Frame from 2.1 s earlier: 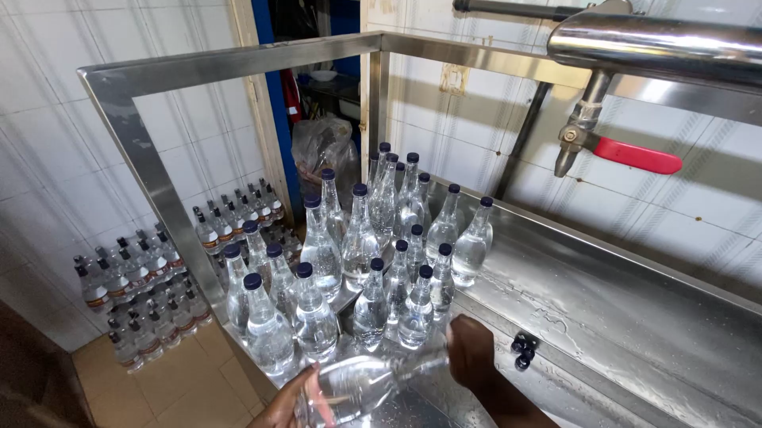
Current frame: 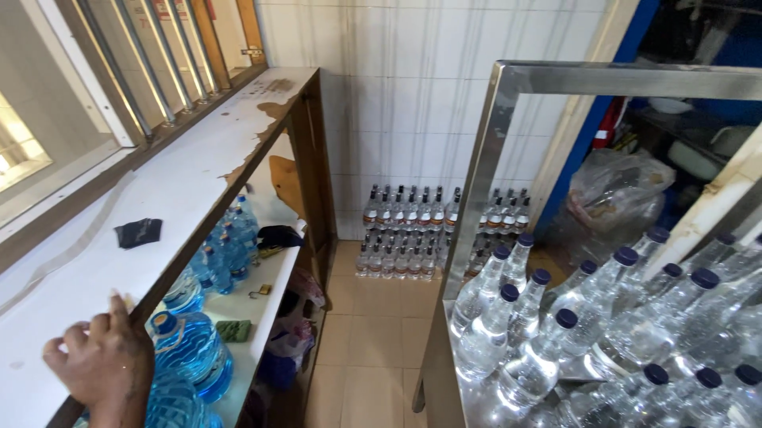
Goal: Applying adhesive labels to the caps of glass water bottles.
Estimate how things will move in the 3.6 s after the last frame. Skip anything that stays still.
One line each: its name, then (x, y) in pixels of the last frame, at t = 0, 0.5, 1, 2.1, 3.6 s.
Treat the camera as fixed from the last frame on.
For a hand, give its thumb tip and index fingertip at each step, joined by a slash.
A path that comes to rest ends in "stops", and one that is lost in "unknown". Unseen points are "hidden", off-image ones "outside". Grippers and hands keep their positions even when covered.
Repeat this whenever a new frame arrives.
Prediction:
round cap sticker: (126, 302) (378, 328) outside outside outside
left hand: (131, 313)/(116, 294) (353, 323)/(352, 326) outside/(577, 422) outside/(580, 369) outside

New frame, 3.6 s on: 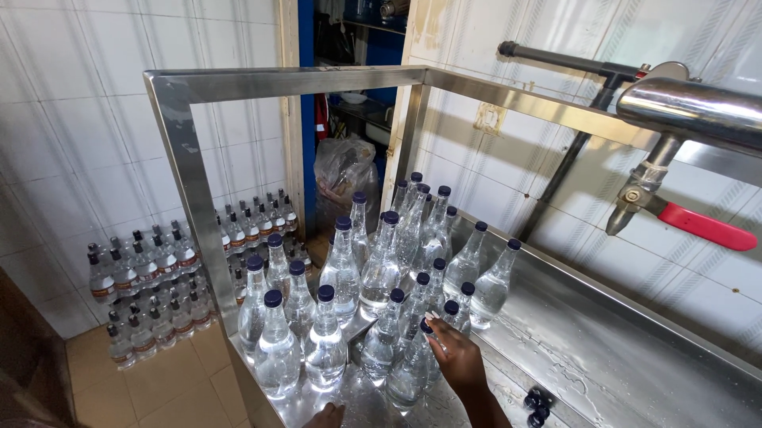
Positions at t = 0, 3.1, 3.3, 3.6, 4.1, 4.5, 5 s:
long strip of adhesive labels: hidden outside outside (182, 340) (154, 354) (181, 332) (210, 346)
round cap sticker: hidden hidden hidden hidden (188, 324) (245, 264) (259, 265)
left hand: (344, 407)/(351, 402) outside (64, 404)/(59, 361) (214, 351)/(209, 342) (207, 337)/(218, 337) (205, 329)/(220, 338) (228, 346)/(244, 339)

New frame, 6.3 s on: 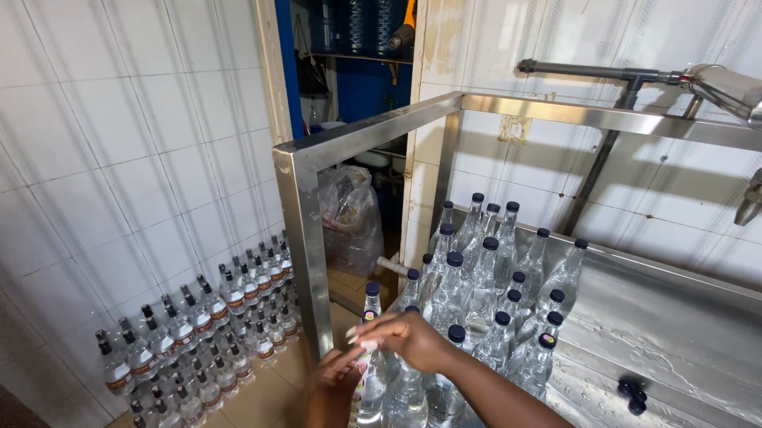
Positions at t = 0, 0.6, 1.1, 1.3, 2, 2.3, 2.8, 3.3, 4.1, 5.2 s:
long strip of adhesive labels: (360, 380) (346, 368) (353, 370) (352, 369) (380, 374) (366, 357) (377, 374) (396, 391) (377, 370) (390, 377)
round cap sticker: (357, 339) (370, 286) stops
round cap sticker: hidden hidden hidden hidden (385, 355) (407, 351) stops
round cap sticker: hidden hidden hidden hidden hidden hidden hidden (392, 358) (409, 314) (407, 311)
left hand: (358, 366)/(362, 352) (347, 366)/(348, 356) (354, 361)/(357, 353) (349, 357)/(353, 355) (380, 373)/(382, 362) (365, 369)/(364, 357) (380, 367)/(385, 360) (394, 378)/(397, 365) (376, 375)/(379, 362) (389, 388)/(400, 372)
right hand: (374, 338)/(359, 335) (401, 304)/(367, 287) (402, 310)/(367, 286) (380, 308)/(368, 279) (391, 350)/(382, 352) (411, 358)/(407, 345) (415, 371)/(407, 342) (393, 364)/(386, 354) (414, 336)/(404, 311) (396, 367)/(392, 364)

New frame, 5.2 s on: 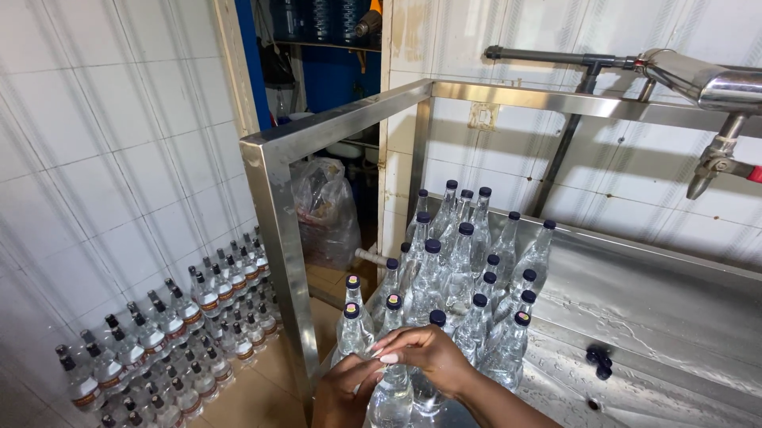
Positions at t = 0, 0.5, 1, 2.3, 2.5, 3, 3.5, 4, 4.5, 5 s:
long strip of adhesive labels: (379, 366) (377, 369) (380, 389) (482, 387) (479, 385) (453, 387) (447, 378) (475, 387) (461, 367) (450, 372)
round cap sticker: (379, 354) (434, 316) stops
round cap sticker: hidden hidden hidden (488, 381) (490, 332) (469, 299) (471, 299) (483, 298) stops
round cap sticker: hidden hidden hidden hidden hidden hidden hidden (492, 352) (496, 289) (491, 274)
left hand: (378, 377)/(388, 361) (376, 376)/(380, 367) (382, 382)/(386, 373) (473, 399)/(478, 386) (480, 399)/(478, 383) (459, 395)/(455, 382) (454, 384)/(452, 371) (466, 374)/(468, 374) (464, 376)/(460, 366) (453, 380)/(452, 367)
right hand: (385, 356)/(381, 354) (431, 329)/(433, 308) (428, 340)/(431, 312) (490, 380)/(482, 378) (500, 332)/(488, 332) (478, 314)/(467, 295) (488, 315)/(469, 298) (472, 364)/(465, 353) (488, 290)/(481, 291) (495, 287)/(478, 271)

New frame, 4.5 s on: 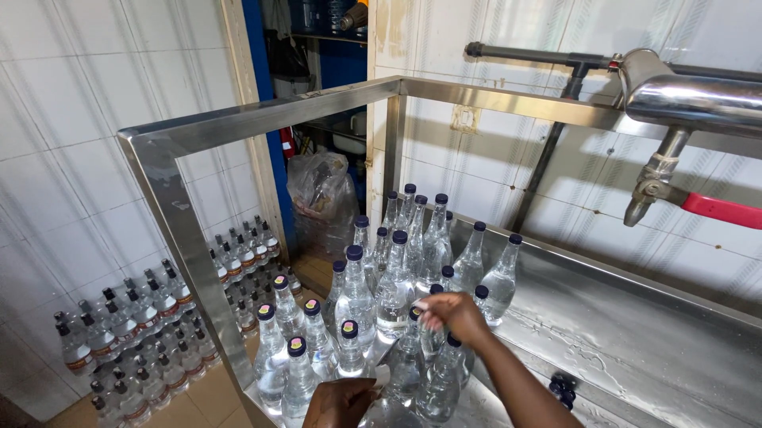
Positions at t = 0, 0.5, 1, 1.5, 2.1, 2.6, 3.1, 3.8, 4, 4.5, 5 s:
long strip of adhesive labels: (379, 383) (371, 386) (371, 398) (378, 396) (381, 399) (381, 399) (370, 403) (387, 389) (377, 386) (364, 398) (363, 403)
round cap sticker: (421, 306) (434, 288) stops
round cap sticker: hidden hidden hidden (387, 391) (475, 318) (472, 318) (484, 317) stops
round cap sticker: hidden hidden hidden hidden hidden hidden hidden (389, 375) (417, 310) (445, 267) (444, 268)
left hand: (377, 393)/(380, 382) (371, 395)/(376, 381) (375, 383)/(383, 389) (385, 402)/(385, 398) (381, 408)/(368, 415) (381, 410)/(382, 418) (369, 384)/(379, 386) (380, 391)/(386, 374) (372, 394)/(379, 377) (363, 393)/(373, 382) (364, 400)/(371, 381)
right hand: (426, 305)/(420, 305) (447, 301)/(431, 283) (452, 300)/(441, 277) (382, 395)/(375, 385) (467, 322)/(469, 307) (465, 328)/(465, 308) (472, 323)/(477, 306) (389, 372)/(379, 370) (429, 312)/(415, 312) (460, 286)/(441, 262) (466, 290)/(441, 264)

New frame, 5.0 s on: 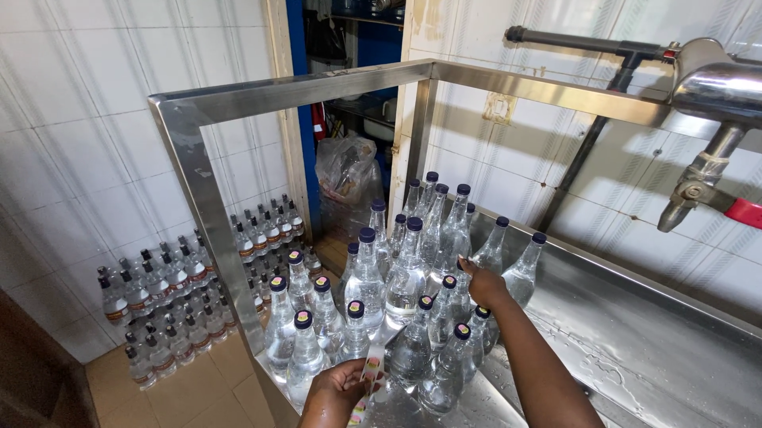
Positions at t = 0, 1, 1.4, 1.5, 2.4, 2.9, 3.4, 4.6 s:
long strip of adhesive labels: (367, 383) (377, 363) (371, 382) (371, 382) (376, 391) (373, 362) (349, 365) (341, 361)
round cap sticker: hidden (439, 307) (496, 285) stops
round cap sticker: hidden hidden hidden hidden (379, 359) (387, 324) (366, 232) (367, 230)
left hand: (368, 380)/(377, 363) (373, 374)/(379, 373) (373, 378)/(377, 374) (373, 379)/(377, 373) (373, 364)/(381, 369) (372, 372)/(373, 348) (355, 369)/(352, 353) (341, 357)/(347, 340)
right hand: (483, 286)/(460, 258) (441, 308)/(434, 317) (490, 294)/(495, 273) (489, 295)/(493, 275) (378, 380)/(377, 351) (396, 322)/(388, 318) (363, 243)/(363, 221) (340, 345)/(332, 338)

